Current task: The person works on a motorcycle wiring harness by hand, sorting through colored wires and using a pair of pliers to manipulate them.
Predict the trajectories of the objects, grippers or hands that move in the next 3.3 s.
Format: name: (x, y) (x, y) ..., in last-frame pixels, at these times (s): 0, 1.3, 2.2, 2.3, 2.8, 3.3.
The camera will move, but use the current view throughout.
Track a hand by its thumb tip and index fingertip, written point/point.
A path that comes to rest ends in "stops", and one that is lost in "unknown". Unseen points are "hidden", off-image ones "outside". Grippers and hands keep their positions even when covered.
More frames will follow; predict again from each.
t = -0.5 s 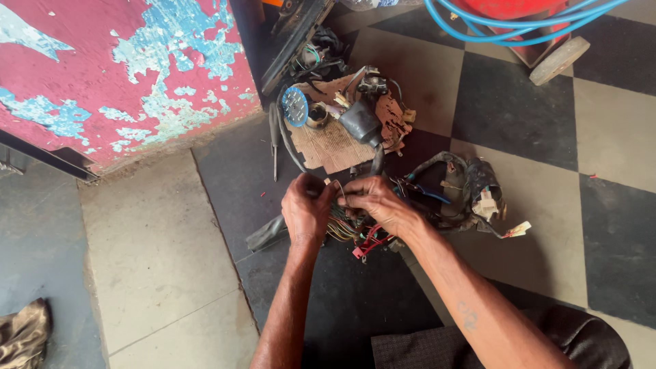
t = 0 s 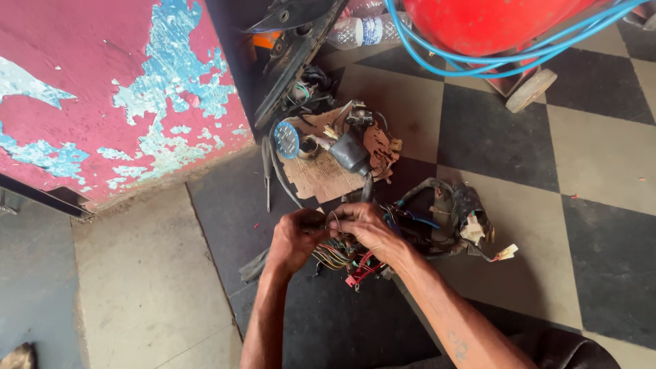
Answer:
motorcycle wiring harness with colored wires: (346, 254) (341, 254) (346, 239) (349, 241) stops
left hand: (332, 232)/(322, 221) (298, 207)/(298, 214) (267, 195)/(270, 202) (282, 194)/(281, 205) (327, 217)/(315, 197) (342, 240)/(333, 229)
right hand: (330, 227)/(330, 225) (327, 224)/(326, 227) (367, 218)/(363, 223) (369, 219)/(364, 223) (368, 213)/(363, 218) (366, 222)/(347, 203)

